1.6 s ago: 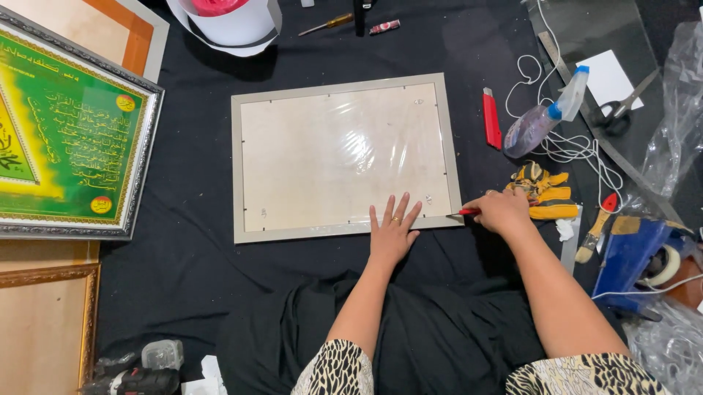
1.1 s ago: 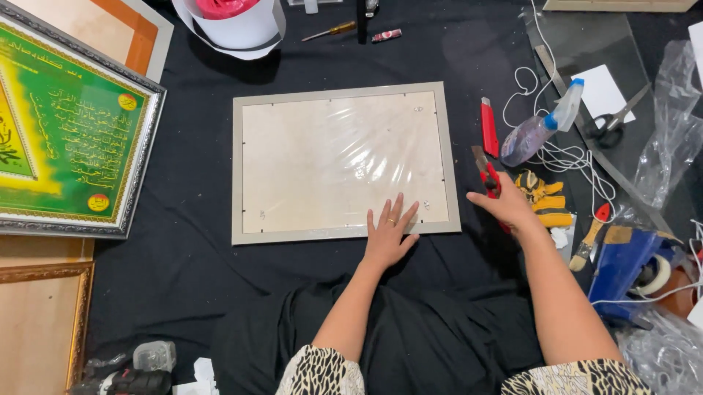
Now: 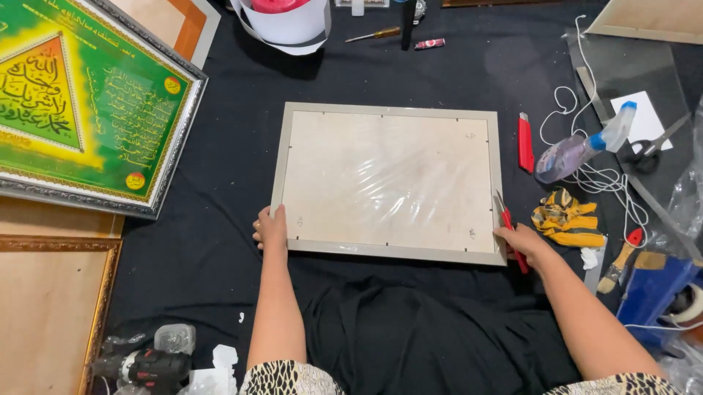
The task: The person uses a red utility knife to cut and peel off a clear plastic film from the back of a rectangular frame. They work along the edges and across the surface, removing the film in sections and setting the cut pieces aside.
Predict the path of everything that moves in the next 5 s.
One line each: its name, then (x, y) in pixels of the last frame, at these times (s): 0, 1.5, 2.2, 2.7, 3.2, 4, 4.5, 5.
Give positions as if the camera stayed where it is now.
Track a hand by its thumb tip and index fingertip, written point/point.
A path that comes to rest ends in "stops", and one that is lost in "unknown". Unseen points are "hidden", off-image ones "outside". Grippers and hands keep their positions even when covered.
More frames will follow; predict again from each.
red utility knife with black knob: (507, 225) (292, 132) (288, 133) (286, 134) (286, 145) (281, 160) (281, 165) (278, 169)
clear plastic film: (388, 182) (369, 180) stops
beige rectangular picture frame: (388, 183) (365, 181) stops
left hand: (281, 206)/(271, 210) (293, 190)/(281, 187) (291, 191)/(281, 189) (290, 196)/(282, 190) (282, 200)/(282, 192) stops
right hand: (493, 230)/(506, 230) (291, 150)/(299, 128) (286, 153)/(293, 128) (283, 154)/(291, 129) (285, 166)/(293, 140) (277, 180)/(286, 154) (276, 188)/(283, 160) (274, 193)/(284, 164)

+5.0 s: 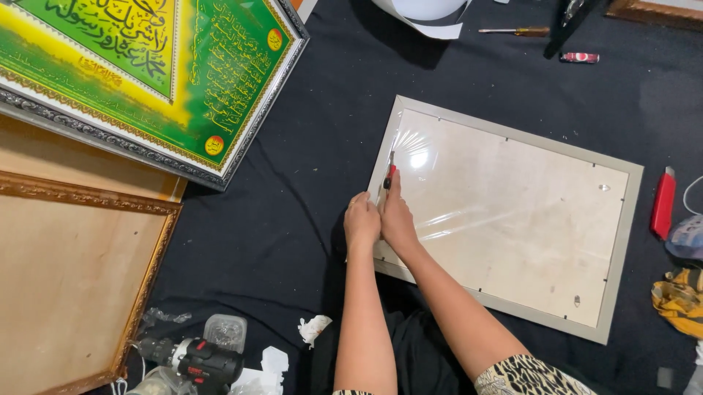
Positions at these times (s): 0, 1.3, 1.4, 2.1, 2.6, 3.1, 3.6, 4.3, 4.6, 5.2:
red utility knife with black knob: (390, 176) (379, 203) (378, 207) (375, 229) (374, 240) (371, 246) (370, 248) (370, 251) (369, 258) (376, 267)
left hand: (368, 204)/(369, 196) (355, 180)/(367, 194) (356, 181)/(367, 194) (354, 183)/(367, 193) (354, 187)/(367, 198) (355, 199)/(357, 213) (355, 202)/(357, 215) stops
right hand: (380, 204)/(396, 171) (365, 230)/(381, 195) (364, 234)/(378, 198) (365, 253)/(377, 218) (366, 267)/(376, 230) (369, 277)/(378, 240) (368, 278)/(377, 241) (369, 281)/(377, 244) (368, 283)/(375, 251) (378, 289)/(378, 260)

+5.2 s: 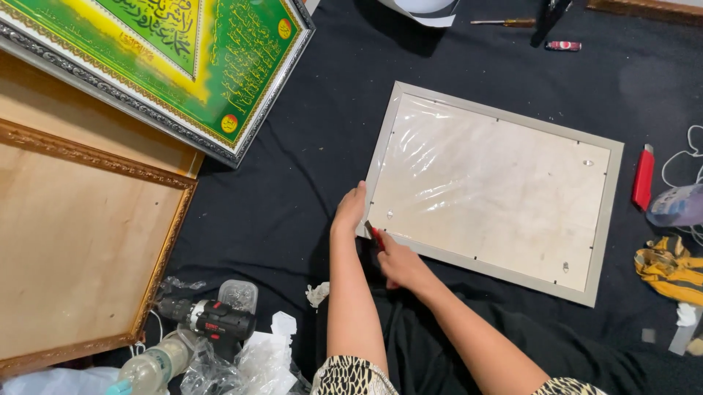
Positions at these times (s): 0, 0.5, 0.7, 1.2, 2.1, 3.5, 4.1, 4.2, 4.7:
red utility knife with black knob: (378, 239) (523, 212) (563, 217) (481, 215) (548, 57) (565, 135) (593, 235) (593, 241) (541, 267)
clear plastic film: (485, 191) (485, 191) (485, 191) (498, 167) (515, 90) (519, 81) stops
left hand: (363, 178)/(361, 191) (392, 205)/(360, 189) (412, 203)/(389, 165) (441, 214)/(444, 194) (434, 185)/(414, 161) (433, 184)/(415, 161) (462, 224)/(447, 203) (476, 236)/(462, 215) (453, 251)/(446, 226)
right hand: (380, 257)/(379, 234) (522, 238)/(527, 217) (545, 229)/(556, 231) (483, 227)/(480, 202) (542, 77)/(551, 66) (571, 118)/(556, 122) (594, 217)/(581, 237) (595, 226)/(579, 239) (539, 270)/(538, 254)

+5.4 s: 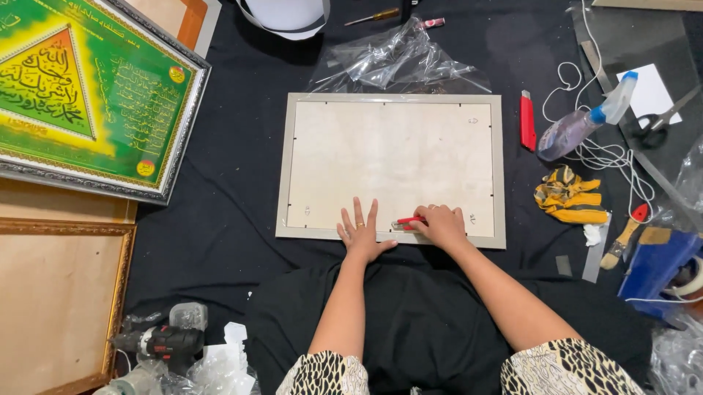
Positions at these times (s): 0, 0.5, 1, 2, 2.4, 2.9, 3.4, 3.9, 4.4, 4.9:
red utility knife with black knob: (413, 222) (410, 221) (408, 220) (402, 223) (421, 209) (489, 217) (482, 219) (478, 220) stops
left hand: (396, 243)/(374, 201) (395, 244)/(375, 200) (396, 243)/(375, 199) (393, 244)/(387, 223) (394, 249)/(386, 229) (386, 239)/(382, 225) (383, 237)/(380, 222) (384, 236)/(380, 220) (443, 243)/(443, 214) (443, 241)/(450, 214)
right hand: (412, 222)/(416, 219) (408, 223)/(416, 218) (409, 223)/(415, 218) (410, 224)/(405, 221) (434, 210)/(426, 206) (499, 223)/(494, 215) (489, 222)/(490, 220) (483, 222)/(481, 219) (481, 218)/(477, 215) (480, 219)/(475, 217)

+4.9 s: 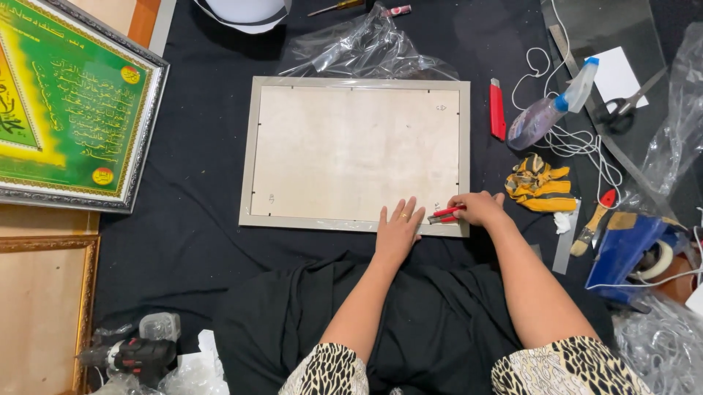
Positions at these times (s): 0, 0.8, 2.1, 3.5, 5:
red utility knife with black knob: (448, 214) (445, 215) (475, 196) (444, 212) (442, 198)
left hand: (417, 237)/(423, 209) (416, 238)/(426, 216) (423, 232)/(427, 220) (428, 218)/(423, 179) (420, 221)/(419, 179)
right hand: (454, 212)/(450, 210) (457, 216)/(444, 208) (476, 191)/(477, 188) (436, 207)/(460, 196) (448, 182)/(450, 186)

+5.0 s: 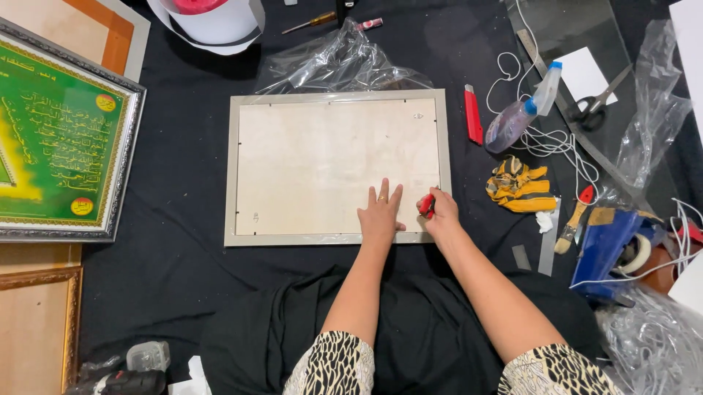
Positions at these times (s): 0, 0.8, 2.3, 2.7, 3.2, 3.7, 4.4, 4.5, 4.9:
red utility knife with black knob: (426, 204) (467, 192) (418, 136) (414, 130) (453, 123) (459, 120) (414, 114) stops
left hand: (405, 229)/(400, 187) (403, 228)/(400, 187) (410, 210)/(396, 164) stops
right hand: (431, 188)/(434, 191) (461, 183)/(463, 186) (410, 133)/(433, 127) (418, 122)/(433, 123) (450, 109)/(454, 115) (461, 109)/(467, 120) (418, 127)/(423, 113) stops

